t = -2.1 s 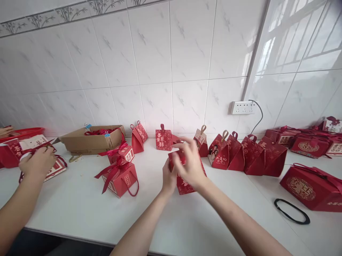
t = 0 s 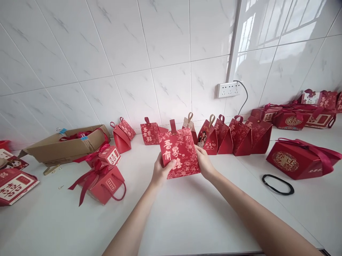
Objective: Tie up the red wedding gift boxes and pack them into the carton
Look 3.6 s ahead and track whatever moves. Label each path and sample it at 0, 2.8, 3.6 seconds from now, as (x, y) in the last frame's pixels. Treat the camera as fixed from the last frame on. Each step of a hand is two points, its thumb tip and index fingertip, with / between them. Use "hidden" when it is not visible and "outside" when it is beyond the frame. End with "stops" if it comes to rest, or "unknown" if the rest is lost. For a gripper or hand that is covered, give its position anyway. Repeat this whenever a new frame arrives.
left hand: (175, 159)/(172, 153) (178, 169)/(180, 171) (163, 165)/(169, 163)

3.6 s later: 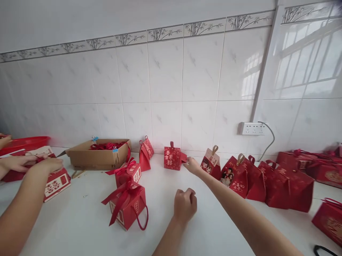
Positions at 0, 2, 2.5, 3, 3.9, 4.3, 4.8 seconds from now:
red floral gift box with gold characters: (172, 158) (191, 183) (194, 184) (197, 186) (200, 194) (203, 198) (208, 201)
left hand: (189, 194)/(195, 193) (192, 181)/(184, 180) (192, 183)/(183, 180) (193, 184)/(185, 181) (204, 192)/(199, 186) (204, 194)/(201, 188) (207, 198)/(203, 189)
right hand: (182, 161)/(183, 158) (262, 208)/(255, 220) unknown

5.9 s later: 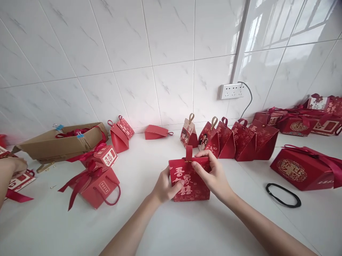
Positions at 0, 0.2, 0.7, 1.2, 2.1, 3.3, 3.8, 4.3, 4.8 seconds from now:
red floral gift box with gold characters: (189, 179) (190, 179) (193, 182) (189, 187) (189, 191) (195, 173) (176, 159) (192, 184) (179, 159)
left hand: (184, 182)/(184, 172) (184, 181)/(184, 171) (186, 183)/(186, 175) (188, 175)/(184, 174) (183, 175)/(186, 178) (186, 174)/(183, 168) (158, 155)/(168, 155) (176, 167)/(185, 171) (165, 157)/(174, 154)
right hand: (193, 161)/(196, 160) (193, 160)/(193, 156) (194, 159)/(198, 159) (190, 173)/(192, 169) (191, 173)/(196, 169) (202, 153)/(207, 144) (193, 157)/(191, 162) (188, 182)/(205, 189) (191, 161)/(189, 156)

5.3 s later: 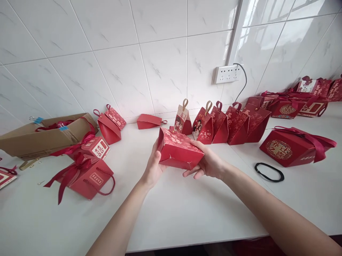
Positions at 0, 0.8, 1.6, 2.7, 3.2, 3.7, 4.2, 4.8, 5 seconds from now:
red floral gift box with gold characters: (179, 149) (174, 153) (177, 156) (170, 155) (175, 140) (174, 140) (175, 141) (175, 145) (175, 146)
left hand: (160, 149)/(163, 136) (174, 152)/(153, 134) (175, 160)/(148, 138) (171, 155)/(157, 135) (150, 151)/(157, 134) (167, 153)/(156, 137) (155, 151)/(155, 137) (156, 155)/(155, 141) (157, 155)/(157, 142)
right hand: (188, 141)/(178, 151) (184, 146)/(170, 162) (181, 153)/(172, 161) (182, 147)/(170, 159) (185, 143)/(180, 149) (182, 149)/(183, 138) (182, 149)/(183, 137) (181, 151)/(182, 140) (180, 152)/(181, 142)

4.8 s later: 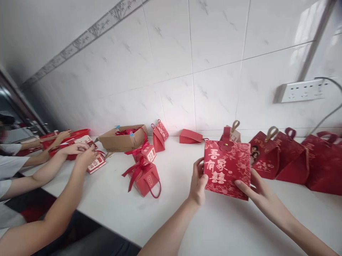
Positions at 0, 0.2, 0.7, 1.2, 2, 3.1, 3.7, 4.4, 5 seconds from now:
red floral gift box with gold characters: (227, 169) (226, 169) (220, 171) (220, 172) (229, 179) (223, 169) (221, 171) outside outside
left hand: (208, 174)/(205, 159) (208, 174)/(206, 161) (204, 167)/(207, 165) (206, 168)/(209, 166) (219, 180)/(214, 159) (218, 174)/(219, 170) (207, 174)/(210, 162) (217, 184)/(224, 189) (216, 184)/(222, 189)
right hand: (235, 178)/(234, 165) (234, 179)/(232, 166) (233, 182)/(231, 165) (233, 181)/(229, 167) (236, 173)/(231, 173) (245, 170)/(238, 176) (239, 179)/(232, 175) outside outside

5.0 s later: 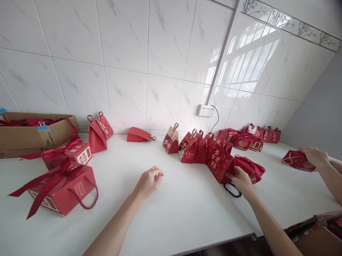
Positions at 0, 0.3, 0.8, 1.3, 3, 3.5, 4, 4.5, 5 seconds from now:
plain red gift box with loop strap: (138, 135) (138, 135) (138, 135) (138, 135) (159, 189) (151, 189) (164, 172) (167, 177) (168, 178)
right hand: (227, 171)/(228, 168) (224, 169)/(225, 167) (228, 175)/(225, 170) (142, 157)/(139, 160) (169, 173)/(161, 163) (177, 174)/(171, 181) (172, 163)/(177, 170) (174, 164)/(171, 161) (176, 163)/(168, 159)

